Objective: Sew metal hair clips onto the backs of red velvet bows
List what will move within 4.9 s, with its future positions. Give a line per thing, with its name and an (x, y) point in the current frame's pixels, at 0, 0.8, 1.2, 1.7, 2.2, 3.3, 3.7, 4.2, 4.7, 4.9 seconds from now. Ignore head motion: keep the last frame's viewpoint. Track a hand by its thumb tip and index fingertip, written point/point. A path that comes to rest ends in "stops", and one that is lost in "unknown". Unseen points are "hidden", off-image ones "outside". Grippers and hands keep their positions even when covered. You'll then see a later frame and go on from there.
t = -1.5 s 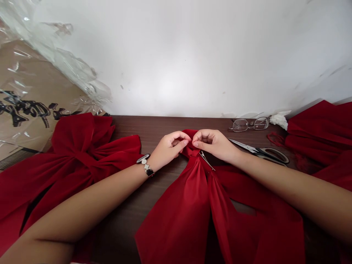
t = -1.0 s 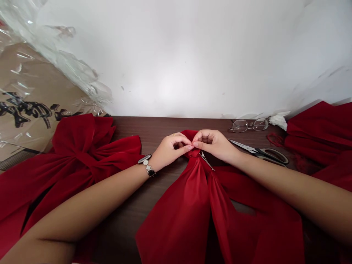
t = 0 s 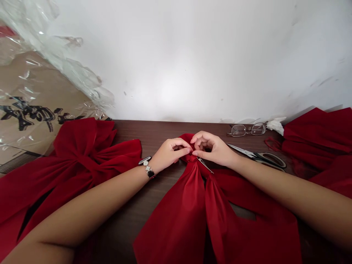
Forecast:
needle with red thread: (191, 149) (193, 148) (198, 152) (193, 148) (195, 149) (194, 150) (193, 142) (194, 142) hidden hidden
left hand: (193, 150)/(192, 153) (192, 151)/(192, 154) (193, 164)/(192, 167) (190, 154)/(181, 158) (192, 156)/(182, 167) (191, 161)/(185, 168) (188, 147)/(191, 141) (197, 149)/(198, 142) (195, 141)/(188, 134) (197, 142)/(189, 137)
right hand: (193, 154)/(193, 145) (195, 141)/(196, 144) (196, 138)/(199, 142) (197, 138)/(200, 142) (196, 138)/(200, 143) (199, 138)/(201, 141) (196, 137)/(197, 141) (193, 137)/(195, 141) (192, 151)/(192, 148) (191, 150)/(191, 149)

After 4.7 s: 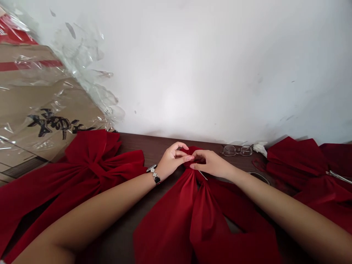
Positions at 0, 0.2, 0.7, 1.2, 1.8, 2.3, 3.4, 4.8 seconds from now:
red velvet bow with metal hair clip: (197, 205) (197, 205) (199, 204) (199, 205) (199, 206) (196, 210) (192, 215) (192, 214)
black-handled scissors: (256, 176) (256, 176) (256, 176) (256, 176) (256, 176) (246, 175) (217, 163) (212, 161)
needle with red thread: hidden hidden hidden (196, 159) (194, 161) (191, 160) (189, 161) (188, 159)
left hand: (193, 157)/(188, 150) (195, 158)/(188, 153) (194, 159)/(190, 148) (198, 164)/(199, 162) (194, 159)/(193, 163) (192, 156)/(188, 161) (191, 156)/(185, 161) (191, 154)/(184, 160)
right hand: (191, 166)/(190, 163) (190, 164)/(190, 165) (190, 159)/(192, 160) (193, 155)/(194, 156) (227, 137)/(227, 137) (247, 181)/(250, 176) (217, 172)/(232, 162) (210, 171)/(223, 163)

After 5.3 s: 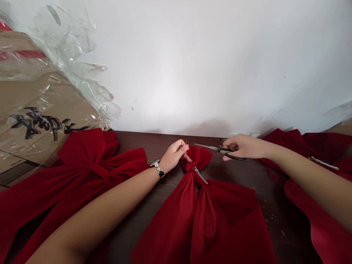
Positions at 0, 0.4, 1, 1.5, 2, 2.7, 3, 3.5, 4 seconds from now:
black-handled scissors: (221, 150) (247, 169) stops
needle with red thread: (188, 147) (174, 139) hidden hidden hidden (207, 178) (214, 174) (224, 165) (217, 142)
left hand: (190, 145)/(185, 152) (176, 135)/(173, 140) (190, 151)/(186, 154) (186, 145)/(188, 145) (187, 145)/(189, 146) (187, 145)/(189, 148) (197, 148)/(199, 148) (224, 168)/(226, 172) (185, 138)/(179, 140)
right hand: (222, 160)/(233, 156) (251, 176)/(254, 176) (211, 151)/(204, 144) (208, 134)/(211, 137) (210, 172)/(209, 176) (216, 194)/(219, 197) (219, 182)/(223, 185) (226, 166)/(229, 170) (253, 149)/(250, 153)

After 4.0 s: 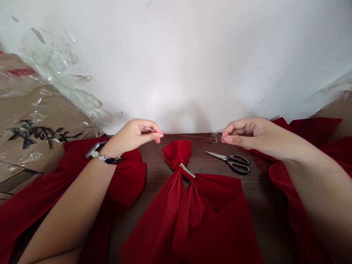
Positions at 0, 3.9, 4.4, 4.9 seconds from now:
needle with red thread: (193, 136) hidden hidden (263, 109)
left hand: (164, 136)/(160, 138) (190, 170)/(187, 166) (189, 170)/(183, 169) (189, 173)/(182, 171)

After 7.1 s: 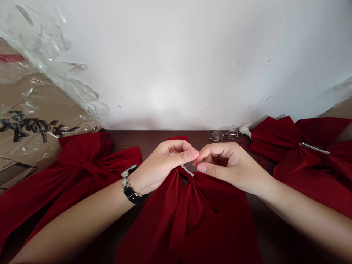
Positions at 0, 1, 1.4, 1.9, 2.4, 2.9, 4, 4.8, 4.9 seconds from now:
needle with red thread: (197, 158) (199, 148) (200, 150) (199, 151) (205, 160) (201, 155) (197, 150) (196, 149) (195, 147)
left hand: (202, 154)/(194, 161) (197, 149)/(189, 160) (197, 148)/(191, 161) (193, 151)/(200, 148) (194, 155)/(194, 158) (194, 156)/(194, 158) (196, 148)/(187, 145) (194, 146)/(188, 145) (193, 145)/(187, 144)
right hand: (194, 171)/(195, 170) (207, 148)/(202, 141) (208, 149)/(204, 147) (196, 148)/(195, 149) (193, 151)/(197, 155) (194, 153)/(198, 154) (199, 151)/(200, 153) (203, 152)/(196, 152) (203, 153)/(194, 149)

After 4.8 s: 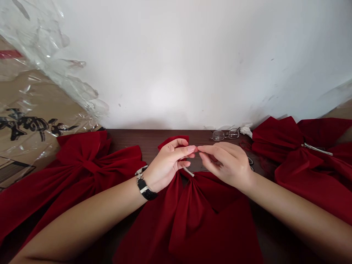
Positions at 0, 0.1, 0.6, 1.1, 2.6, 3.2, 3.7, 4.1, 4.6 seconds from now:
left hand: (195, 147)/(189, 145) (194, 145)/(188, 144) (192, 147)/(186, 140) (196, 150)/(186, 143) (198, 152)/(200, 153) (198, 150)/(197, 153) (200, 153)/(198, 157) (199, 155)/(198, 159) (198, 153)/(196, 157)
right hand: (204, 153)/(197, 153) (205, 154)/(195, 150) (205, 155)/(192, 149) (202, 151)/(200, 153) (203, 151)/(201, 155) (202, 153)/(197, 142) (201, 154)/(202, 155) (201, 153)/(203, 157) (199, 153)/(199, 156)

